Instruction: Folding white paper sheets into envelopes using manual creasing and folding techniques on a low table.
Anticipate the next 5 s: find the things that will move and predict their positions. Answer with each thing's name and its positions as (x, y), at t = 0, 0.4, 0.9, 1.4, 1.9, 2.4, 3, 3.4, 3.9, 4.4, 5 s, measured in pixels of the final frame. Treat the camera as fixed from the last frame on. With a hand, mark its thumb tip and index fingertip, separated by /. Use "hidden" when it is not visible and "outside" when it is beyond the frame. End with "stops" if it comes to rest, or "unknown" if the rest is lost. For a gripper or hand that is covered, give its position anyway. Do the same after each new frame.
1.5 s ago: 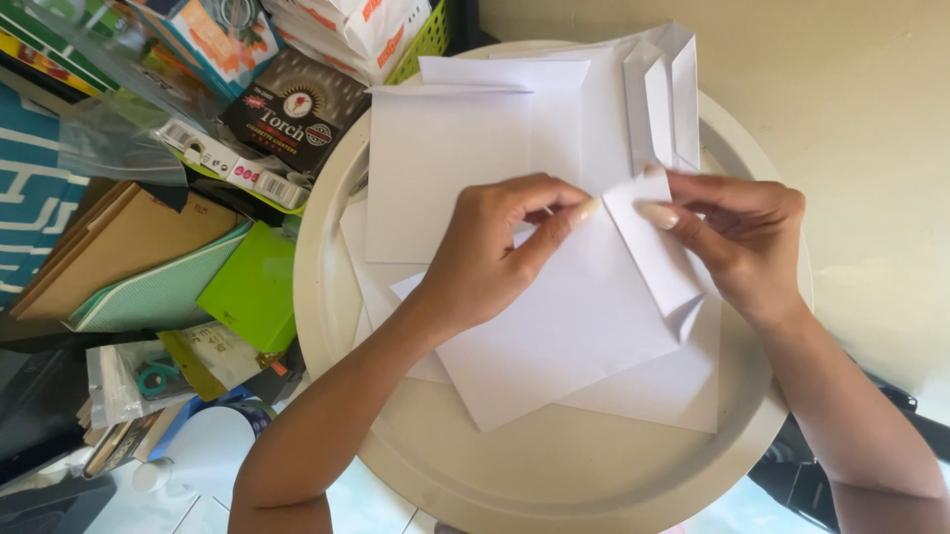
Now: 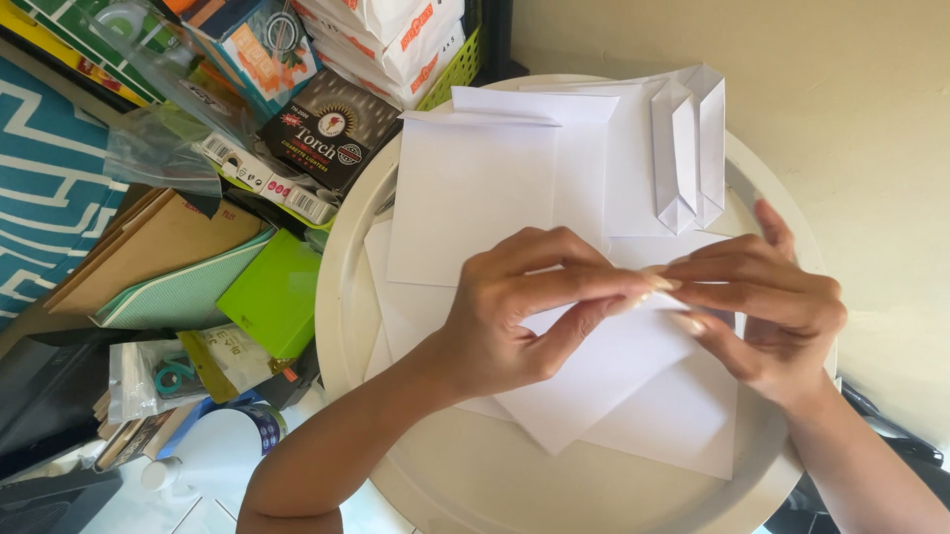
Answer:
partly folded white paper envelope: (582, 353) (577, 387) (582, 384) (576, 386) (560, 374) (556, 376) (523, 378) (524, 384) (518, 382) (512, 375) (516, 370)
left hand: (622, 287)/(655, 282) (641, 331)/(651, 312) (641, 318)/(654, 321) (639, 312)/(650, 325) (642, 305)/(634, 321) (628, 304)/(609, 320) (638, 318)/(626, 328) (613, 341)/(593, 353) (609, 328)/(590, 348) (607, 314)/(592, 336) (636, 325)/(590, 324)
right hand: (681, 310)/(676, 307) (678, 331)/(661, 281) (721, 310)/(724, 324) (705, 337)/(723, 350) (683, 343)/(684, 327) (714, 318)/(689, 282) (642, 358)/(626, 347) (646, 367)/(634, 366) (637, 365)/(633, 362) (631, 358)/(628, 355) (629, 345)/(626, 320)

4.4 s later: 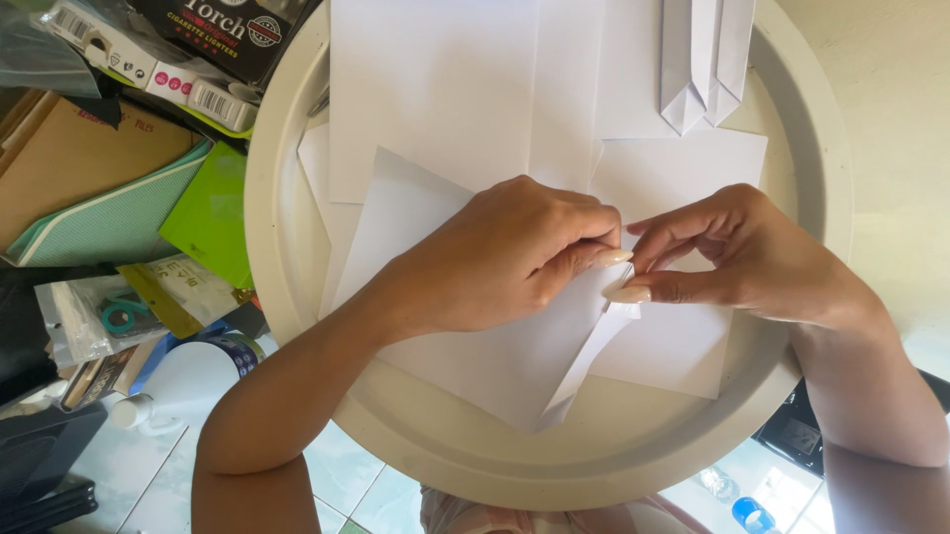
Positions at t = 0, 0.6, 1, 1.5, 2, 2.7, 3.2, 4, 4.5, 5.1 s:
partly folded white paper envelope: (484, 323) (489, 314) (521, 305) (540, 298) (545, 303) (548, 315) (554, 333) (561, 335) (599, 267) (644, 237)
left hand: (601, 248)/(582, 275) (636, 259)/(578, 259) (647, 207)/(606, 233) (638, 201)/(603, 221) (621, 183)/(600, 222) (641, 203)/(616, 226) (640, 222)/(605, 236) (623, 204)/(597, 235) (570, 121)/(552, 167) (580, 157)/(556, 190)
right hand: (626, 297)/(622, 293) (624, 280)/(621, 250) (647, 224)/(635, 210) (668, 194)/(659, 215) (658, 204)/(652, 210) (661, 214)/(654, 213) (675, 205)/(671, 240) (669, 204)/(663, 226) (766, 237)/(808, 87) (791, 157)/(884, 85)

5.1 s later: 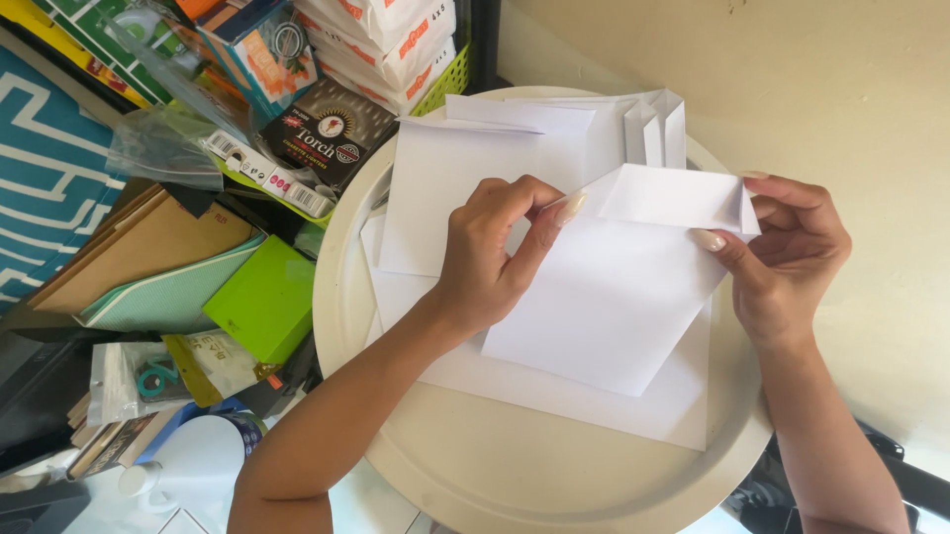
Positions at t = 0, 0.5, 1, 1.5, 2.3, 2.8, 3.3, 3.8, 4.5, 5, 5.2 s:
partly folded white paper envelope: (612, 276) (577, 296) (575, 331) (596, 319) (579, 252) (586, 249) (598, 244) (589, 252) (516, 288) (610, 229) (610, 217)
left hand: (563, 210)/(550, 234) (559, 209)/(546, 240) (587, 233)/(580, 256) (586, 215)/(563, 247) (527, 170)/(532, 194) (507, 156)/(481, 211) (536, 183)/(531, 203) (526, 203)/(528, 219) (653, 195)/(665, 224) (605, 157)/(581, 171) (615, 175)/(623, 166)
right hand: (706, 231)/(752, 188) (675, 245)/(680, 205) (608, 243)/(605, 249) (700, 154)/(690, 189) (637, 214)/(666, 150) (699, 205)/(701, 155) (684, 207)/(698, 153) (672, 217)/(715, 190) (640, 277)/(663, 205) (749, 171)/(770, 149) (726, 180)/(756, 143)

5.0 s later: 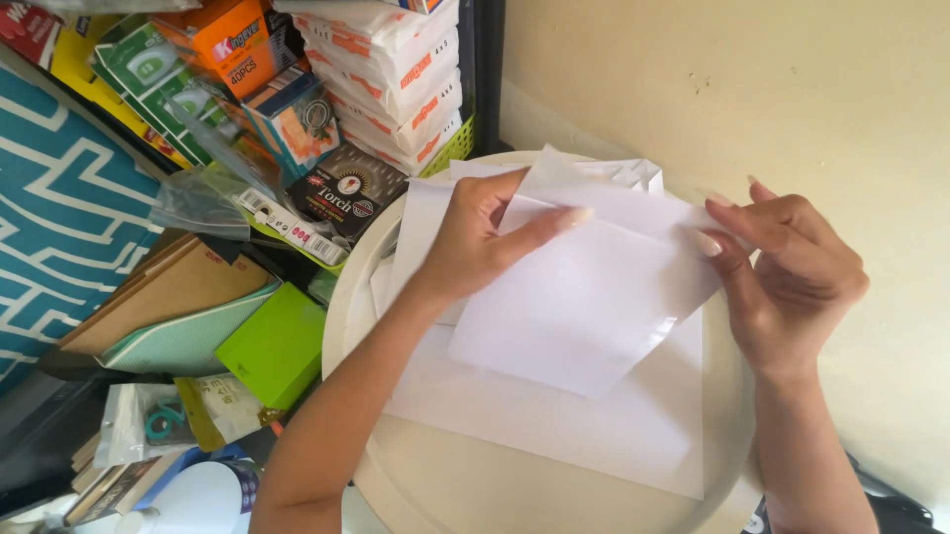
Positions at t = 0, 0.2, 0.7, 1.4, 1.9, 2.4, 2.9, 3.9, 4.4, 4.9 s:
partly folded white paper envelope: (586, 279) (586, 269) (607, 282) (574, 279) (569, 288) (572, 269) (588, 268) (605, 330) (602, 339) (592, 357)
left hand: (576, 218)/(558, 229) (587, 232)/(594, 224) (591, 237)/(605, 235) (572, 231)/(579, 150) (568, 238)/(547, 225) (557, 230)/(552, 187) (504, 206)/(536, 175) (577, 276)/(609, 278) (566, 297)/(600, 287) (595, 292)/(600, 305)
right hand: (706, 228)/(721, 210) (687, 236)/(708, 205) (688, 266)/(680, 244) (678, 235)/(684, 238) (676, 227)/(683, 236) (720, 206)/(692, 226) (731, 214)/(718, 208) (671, 287)/(663, 284) (691, 290)/(652, 276) (645, 280)/(644, 272)

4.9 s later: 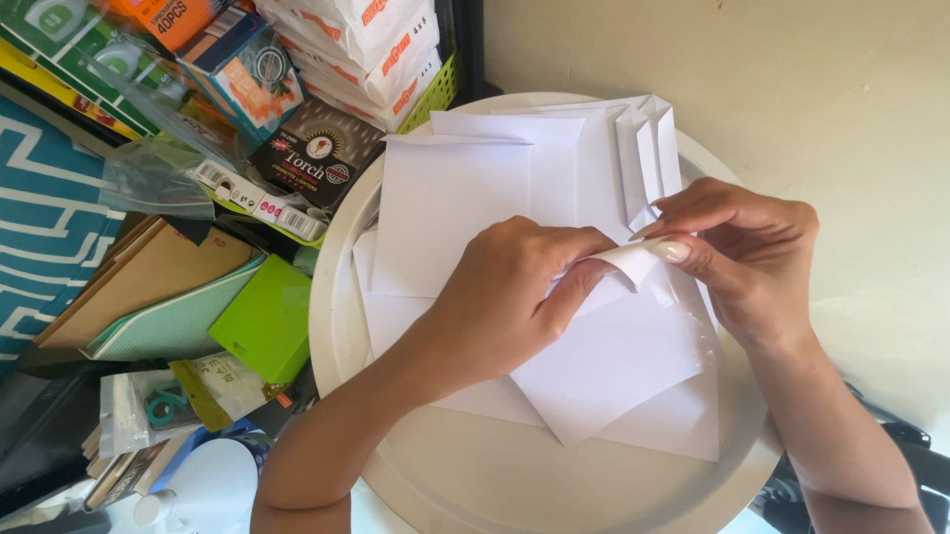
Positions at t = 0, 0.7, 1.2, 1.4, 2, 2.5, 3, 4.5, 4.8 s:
partly folded white paper envelope: (601, 334) (591, 325) (583, 326) (581, 328) (567, 330) (569, 298) (574, 246) (575, 270) (577, 269)
left hand: (604, 263)/(610, 275) (601, 237)/(590, 270) (582, 216)/(557, 256) (584, 217)/(558, 259) (580, 215)/(548, 254) (540, 242)/(523, 244) (492, 111)/(551, 113) (580, 195)/(626, 158) (585, 187)/(622, 163)
right hand: (662, 242)/(659, 232) (640, 229)/(648, 234) (621, 232)/(640, 230) (617, 232)/(637, 232) (602, 254)/(631, 271) (615, 238)/(611, 228) (673, 167)/(668, 184) (689, 204)/(664, 222) (684, 212)/(652, 226)

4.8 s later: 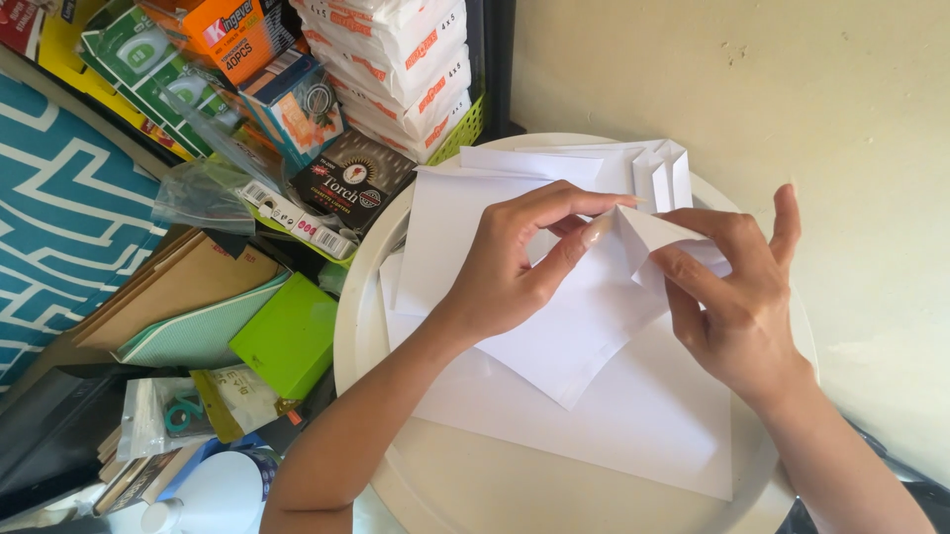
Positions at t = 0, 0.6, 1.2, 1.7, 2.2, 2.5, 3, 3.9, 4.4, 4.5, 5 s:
partly folded white paper envelope: (591, 300) (589, 307) (596, 323) (598, 325) (593, 339) (590, 342) (589, 349) (583, 346) (593, 260) (594, 251) (602, 241)
left hand: (600, 225)/(633, 206) (614, 229)/(616, 243) (621, 240)/(614, 258) (623, 238)/(600, 262) (627, 246)/(600, 264) (631, 262)/(610, 269) (629, 274)/(611, 247) (609, 294)/(564, 289) (586, 191)/(538, 227) (578, 185)/(564, 164) (582, 183)/(570, 187)
right hand: (692, 252)/(662, 263) (678, 253)/(665, 276) (670, 255)/(669, 251) (642, 275)/(663, 298) (626, 291)/(626, 284) (628, 295)/(619, 277) (625, 298)/(619, 282) (629, 261)/(631, 269) (729, 184)/(691, 170) (679, 203)/(665, 196) (706, 185)/(697, 201)

